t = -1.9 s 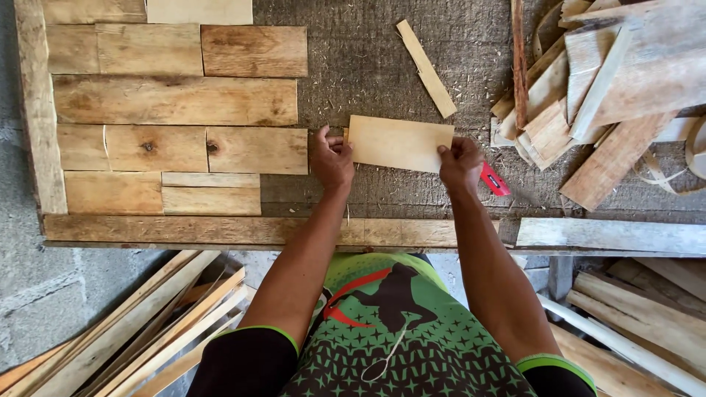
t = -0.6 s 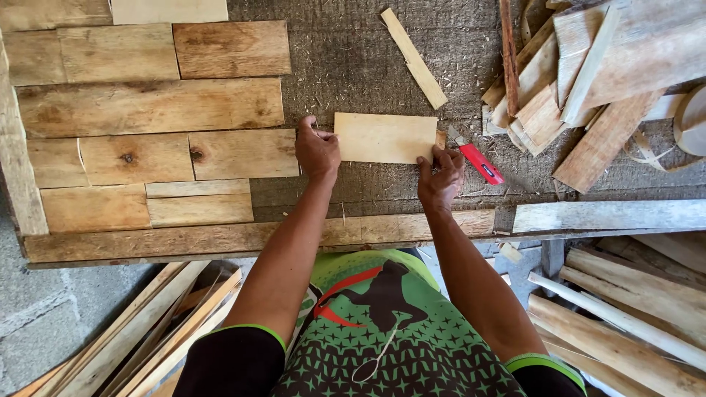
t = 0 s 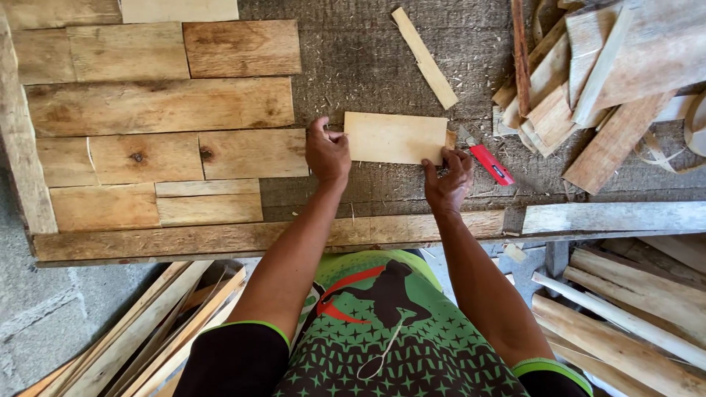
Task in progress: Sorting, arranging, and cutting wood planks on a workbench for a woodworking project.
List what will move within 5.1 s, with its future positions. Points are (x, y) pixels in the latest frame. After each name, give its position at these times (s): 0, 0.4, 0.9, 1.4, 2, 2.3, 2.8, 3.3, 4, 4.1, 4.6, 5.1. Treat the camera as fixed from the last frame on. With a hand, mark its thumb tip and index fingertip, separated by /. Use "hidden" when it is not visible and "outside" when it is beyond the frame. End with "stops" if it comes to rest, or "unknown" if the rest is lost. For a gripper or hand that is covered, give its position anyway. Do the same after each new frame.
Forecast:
short orange-brown wood strip: (450, 140) (440, 138) (440, 140) (460, 139) (470, 141) stops
red utility knife: (489, 161) (489, 161) (489, 161) (489, 161) (489, 161) (489, 161) (489, 161) (486, 155) (451, 152) (448, 153) stops
left hand: (343, 134)/(326, 119) (341, 133)/(327, 113) (336, 135)/(334, 119) (342, 129)/(328, 114) (344, 130)/(340, 118) (378, 133)/(379, 133) (415, 152)/(433, 126) (420, 156)/(428, 126) (413, 155)/(438, 129) (415, 152)/(437, 129) (423, 148)/(438, 126) (417, 153)/(433, 129)
right hand: (423, 163)/(443, 153) (423, 163)/(443, 153) (426, 164)/(444, 155) (430, 161)/(448, 152) (428, 162)/(449, 151) (426, 164)/(448, 150) (435, 167)/(444, 155) (479, 159)/(492, 151) (456, 163)/(462, 147) (455, 166)/(459, 150) (455, 169)/(453, 156) (459, 173)/(451, 155)

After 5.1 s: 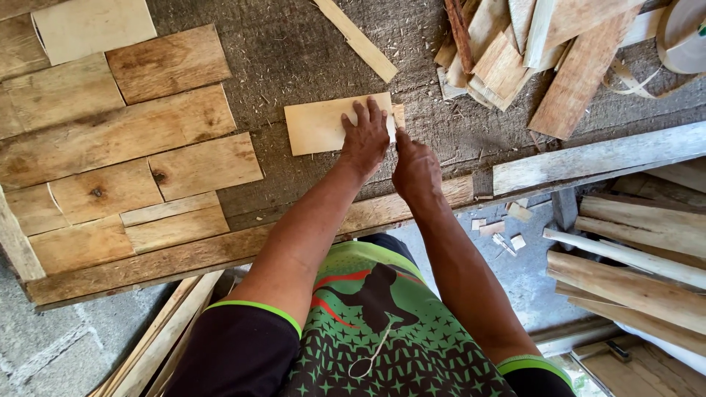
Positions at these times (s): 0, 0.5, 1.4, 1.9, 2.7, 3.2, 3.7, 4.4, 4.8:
red utility knife: (398, 138) (399, 153) (397, 133) (399, 150) (395, 130) (396, 140) (398, 162) (395, 136) (398, 148)
left hand: (370, 138)/(381, 110) (366, 131)/(378, 109) (373, 142)/(380, 111) (370, 137)/(377, 111) (371, 142)/(378, 112) (375, 148)/(379, 114) (366, 147)/(371, 127) (373, 151)/(376, 135) (371, 149)/(374, 128)
right hand: (409, 152)/(400, 134) (410, 181)/(400, 151) (407, 147)/(401, 135) (408, 164)/(399, 147) (405, 144)/(398, 131) (404, 149)/(396, 135) (409, 185)/(399, 160) (406, 147)/(398, 130) (405, 165)/(398, 150)

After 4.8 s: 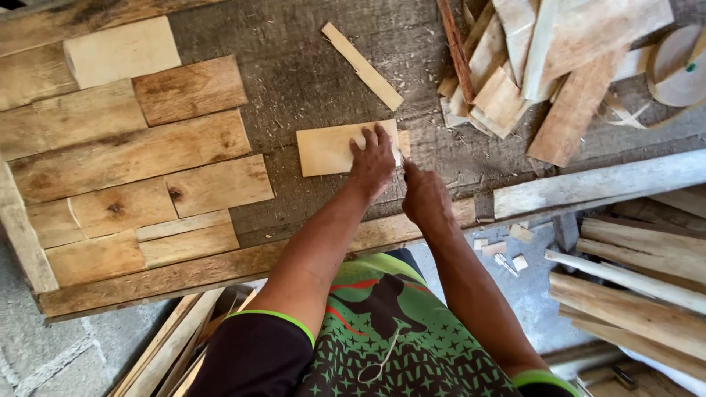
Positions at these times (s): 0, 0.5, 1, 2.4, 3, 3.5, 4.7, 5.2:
pale rectangular wood template: (349, 148) (346, 150) (348, 149) (347, 151) (345, 150) (345, 153) (344, 93) (344, 93)
short orange-brown wood strip: (404, 143) (404, 143) (404, 143) (404, 143) (404, 143) (404, 143) (358, 157) (363, 162)
red utility knife: (405, 169) (410, 182) (403, 157) (404, 161) (401, 157) (405, 186) (442, 131) (442, 131)
left hand: (378, 169)/(381, 149) (378, 160)/(380, 141) (380, 166)/(384, 143) (380, 172)/(380, 156) (384, 168)/(390, 139) (377, 161)/(379, 140) (360, 147)/(341, 108) (351, 172)/(338, 139)
right hand: (411, 184)/(404, 170) (417, 195)/(408, 180) (409, 164)/(404, 153) (410, 167)/(409, 151) (408, 166)/(401, 153) (415, 210)/(405, 189) (377, 157)/(412, 133) (409, 136)/(399, 151)

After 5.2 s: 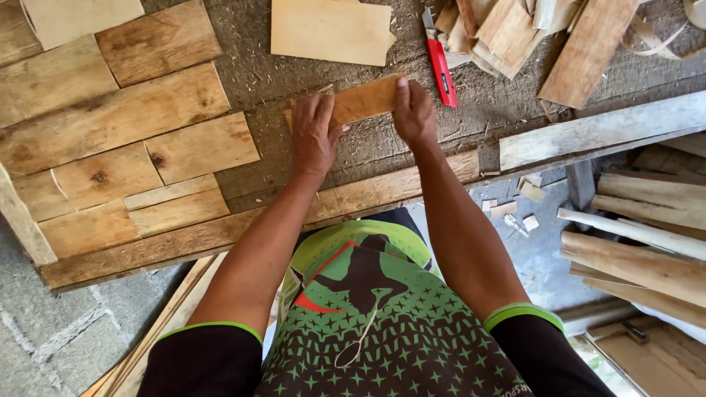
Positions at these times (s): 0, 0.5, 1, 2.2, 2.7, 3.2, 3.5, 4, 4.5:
short orange-brown wood strip: (347, 104) (367, 134) (381, 145) (372, 162) (356, 143) (324, 130) (321, 135) (325, 131) (325, 121)
red utility knife: (439, 66) (439, 66) (439, 66) (439, 66) (439, 66) (432, 50) (431, 74) (391, 125) (378, 122)
left hand: (343, 124)/(326, 87) (363, 155)/(351, 114) (372, 172)/(363, 133) (368, 186)/(353, 147) (358, 167)/(350, 127) (331, 148)/(326, 109) (324, 151)/(320, 116) (329, 127)/(331, 111) (325, 110)/(328, 124)
right hand: (403, 78)/(394, 98) (425, 105)/(403, 123) (423, 107)/(436, 135) (409, 116)/(416, 135) (416, 88)/(398, 114) (445, 76)/(450, 58) (441, 90)/(434, 65) (402, 133)/(395, 108) (395, 133)/(380, 111)

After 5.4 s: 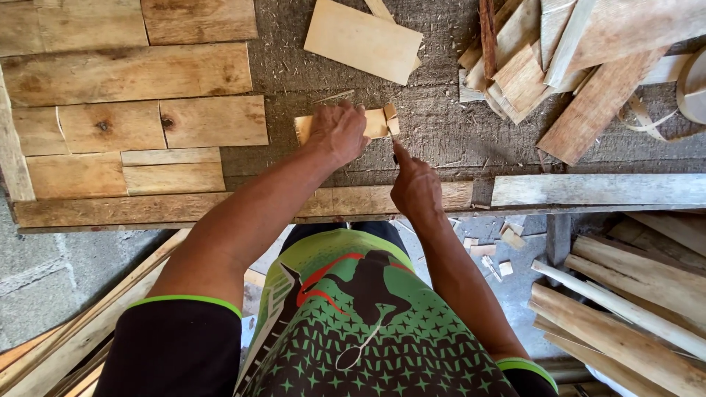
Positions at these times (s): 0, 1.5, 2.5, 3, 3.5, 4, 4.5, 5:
short orange-brown wood strip: (343, 127) (342, 142) (346, 151) (349, 154) (348, 150) (353, 143) (368, 156) (393, 154)
red utility knife: (396, 152) (399, 156) (466, 110) (472, 131) stops
small wood offcuts: (392, 119) (392, 119) (392, 119) (442, 173) (480, 214) (511, 247) hidden hidden
left hand: (363, 140)/(352, 105) (363, 153)/(359, 118) (356, 161)/(366, 146) (351, 166)/(368, 156) (351, 157)/(367, 138) (348, 146)/(372, 123) (362, 155)/(387, 138) (379, 150)/(410, 126)
right hand: (408, 172)/(398, 148) (410, 178)/(402, 147) (462, 146)/(462, 100) (421, 138)/(389, 121) (448, 163)/(445, 163) (511, 264)/(514, 252) (421, 191)/(435, 151) (421, 179)/(428, 132)

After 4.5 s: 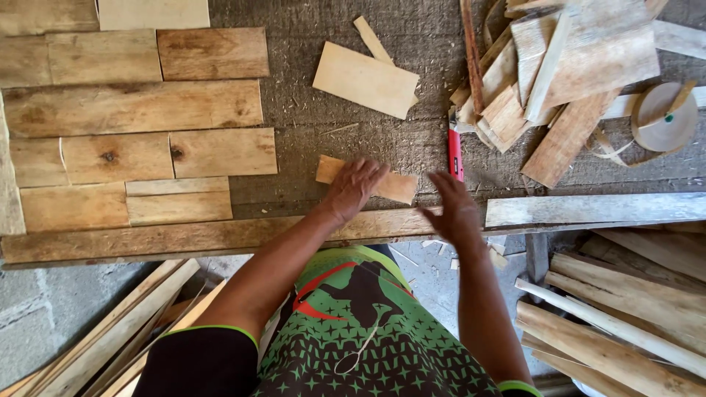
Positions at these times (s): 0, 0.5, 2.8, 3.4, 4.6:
pale rectangular wood template: (365, 79) (365, 79) (365, 79) (346, 89) (309, 73)
short orange-brown wood strip: (366, 179) (391, 176) (403, 177) hidden hidden
wide wood veneer sheet: (596, 53) (596, 53) (544, 71) (374, 186) (348, 190)
left hand: (360, 178)/(384, 162) (377, 173)/(406, 151) (372, 159)/(351, 121) (317, 189)/(304, 176) (279, 141)/(274, 135)
right hand: (417, 210)/(429, 173) (415, 199)/(421, 157) (612, 63)/(605, 52) (354, 123)/(355, 117) (319, 113)/(299, 64)

